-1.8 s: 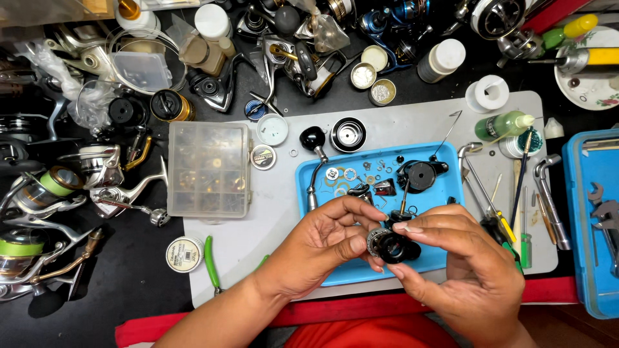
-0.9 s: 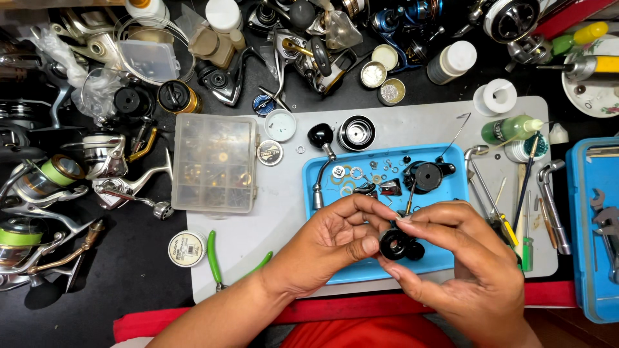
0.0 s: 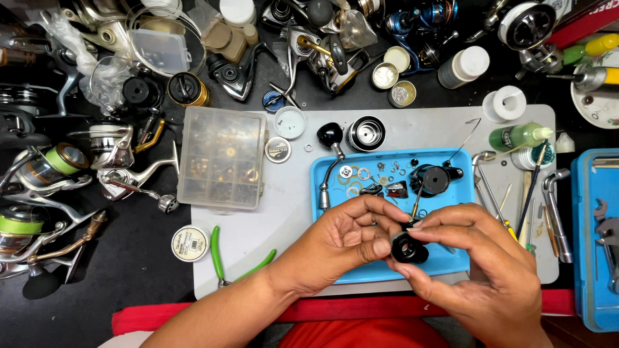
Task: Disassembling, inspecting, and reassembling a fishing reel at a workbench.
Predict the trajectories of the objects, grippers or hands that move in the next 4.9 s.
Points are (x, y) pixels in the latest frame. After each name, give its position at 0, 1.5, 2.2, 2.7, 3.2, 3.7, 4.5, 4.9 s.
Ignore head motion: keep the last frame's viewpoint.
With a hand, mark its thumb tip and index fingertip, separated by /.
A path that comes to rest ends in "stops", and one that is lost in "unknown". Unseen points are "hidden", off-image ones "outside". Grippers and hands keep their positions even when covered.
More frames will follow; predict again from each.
right hand: (396, 257)/(417, 229) (390, 270)/(423, 230) (392, 264)/(419, 234) (391, 264)/(420, 232) (387, 275)/(424, 231) (395, 263)/(420, 235) (394, 263)/(423, 227) (405, 264)/(416, 232)

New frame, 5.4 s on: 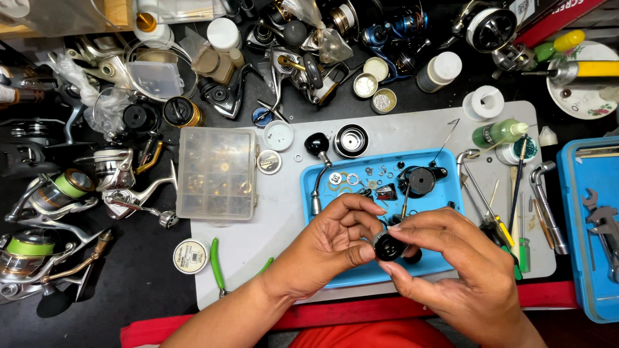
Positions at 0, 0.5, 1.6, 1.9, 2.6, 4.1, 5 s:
left hand: (375, 252)/(379, 214) (376, 253)/(379, 215) (371, 245)/(376, 214) stops
right hand: (383, 259)/(395, 229) (380, 261)/(397, 231) (370, 260)/(403, 241) (370, 276)/(407, 222) (380, 257)/(396, 225) (377, 258)/(398, 230) (378, 261)/(404, 225)

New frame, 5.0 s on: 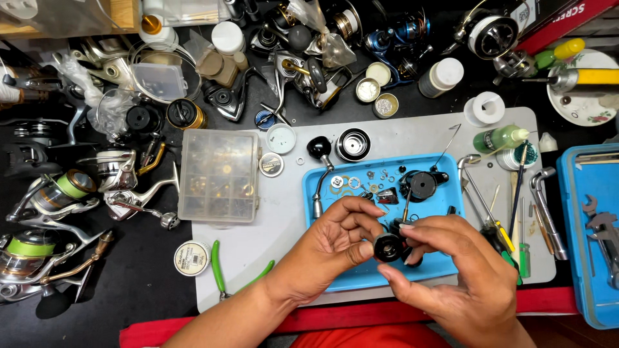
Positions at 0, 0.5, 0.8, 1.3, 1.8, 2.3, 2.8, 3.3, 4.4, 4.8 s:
round black reel clutch housing: (388, 247) (388, 247) (392, 243) (390, 242) (378, 225) (334, 198) (332, 198) (345, 212) (364, 226) (362, 231)
tiny metal pin: hidden hidden hidden hidden hidden (325, 247) hidden hidden (365, 272) (367, 268)
left hand: (374, 248)/(379, 216) (372, 245)/(375, 216) (376, 241)/(380, 219) (378, 245)/(380, 233) (370, 241)/(374, 204) (323, 207)/(331, 176) (319, 205)/(331, 177) (331, 219)/(347, 189) (356, 236)/(358, 208) (350, 240)/(356, 213)
right hand: (381, 265)/(407, 229) (379, 261)/(401, 234) (381, 255)/(407, 234) (378, 259)/(407, 233) (378, 236)/(388, 210) (374, 250)/(374, 239) (333, 263)/(336, 249) (328, 258)/(333, 251) (370, 277)/(365, 273) (371, 274)/(371, 271)

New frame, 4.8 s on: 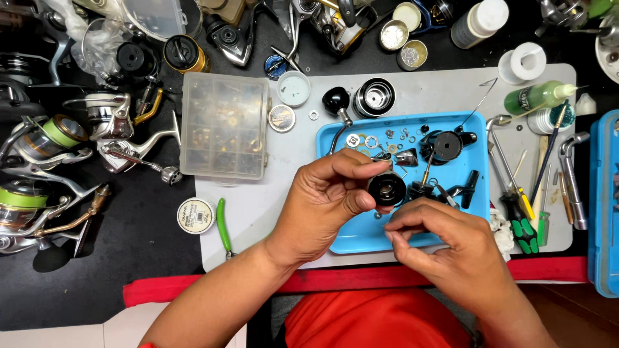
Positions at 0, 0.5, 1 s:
tiny metal pin: (387, 230) (392, 227) (431, 211)
right hand: (389, 237)/(389, 233) (392, 234)/(399, 234) (427, 223)/(445, 214)

